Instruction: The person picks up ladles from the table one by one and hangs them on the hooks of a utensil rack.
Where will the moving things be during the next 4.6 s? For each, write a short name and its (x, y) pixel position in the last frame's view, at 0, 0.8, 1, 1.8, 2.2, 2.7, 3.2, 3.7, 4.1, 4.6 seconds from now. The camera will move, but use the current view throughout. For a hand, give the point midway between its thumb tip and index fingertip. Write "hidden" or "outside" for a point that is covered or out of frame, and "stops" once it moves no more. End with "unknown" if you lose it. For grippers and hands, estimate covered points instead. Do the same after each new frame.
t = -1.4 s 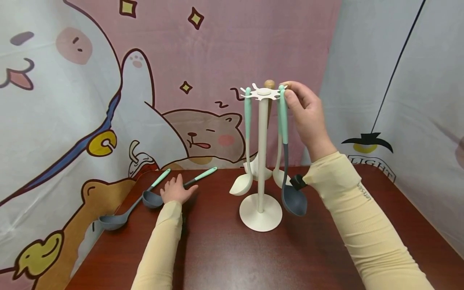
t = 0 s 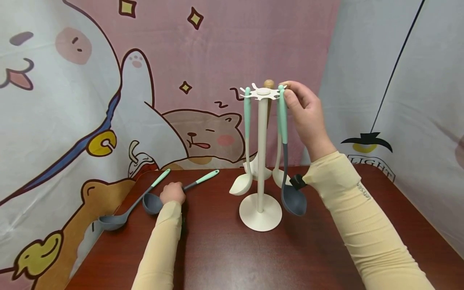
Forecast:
dark gray ladle with mint handle: (191, 185) (199, 178) (205, 175) (223, 173) (223, 169) (219, 159) (220, 152) (225, 148) (230, 148) (234, 150)
left hand: (183, 192) (193, 187) (200, 184) (220, 182) (223, 180) (221, 171) (224, 165) (230, 161) (235, 162) (239, 164)

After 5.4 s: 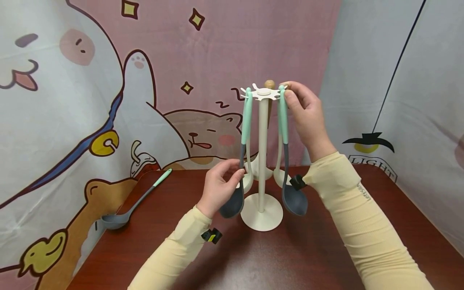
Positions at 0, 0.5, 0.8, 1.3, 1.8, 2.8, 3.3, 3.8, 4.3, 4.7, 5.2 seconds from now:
left hand: (247, 169) (242, 169) (231, 167) (216, 169) (211, 172) (193, 176) (182, 179) (170, 182) (161, 183) (157, 188) (152, 195)

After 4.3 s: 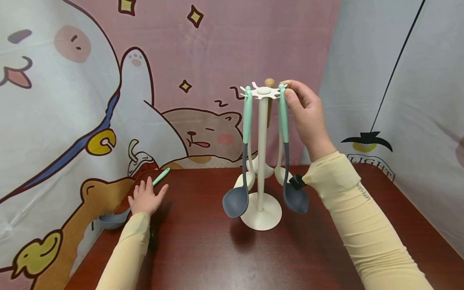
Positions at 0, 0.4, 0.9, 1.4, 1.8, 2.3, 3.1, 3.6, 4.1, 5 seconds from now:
dark gray ladle with mint handle: (146, 191) (146, 191) (146, 191) (146, 191) (146, 191) (147, 190) (150, 194) (160, 187) (179, 177) (197, 166)
left hand: (159, 182) (155, 188) (150, 195) (147, 198) (147, 200) (144, 203) (142, 203) (152, 199) (172, 188) (195, 179)

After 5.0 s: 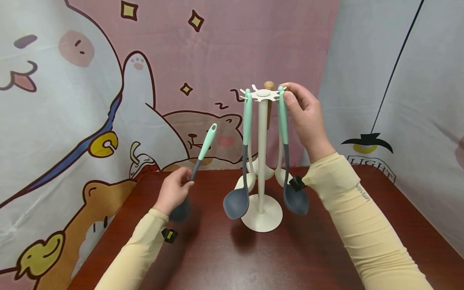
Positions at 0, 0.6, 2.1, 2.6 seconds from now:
dark gray ladle with mint handle: (196, 167) (200, 159) (238, 161) (248, 164)
left hand: (195, 180) (201, 174) (240, 180) (250, 184)

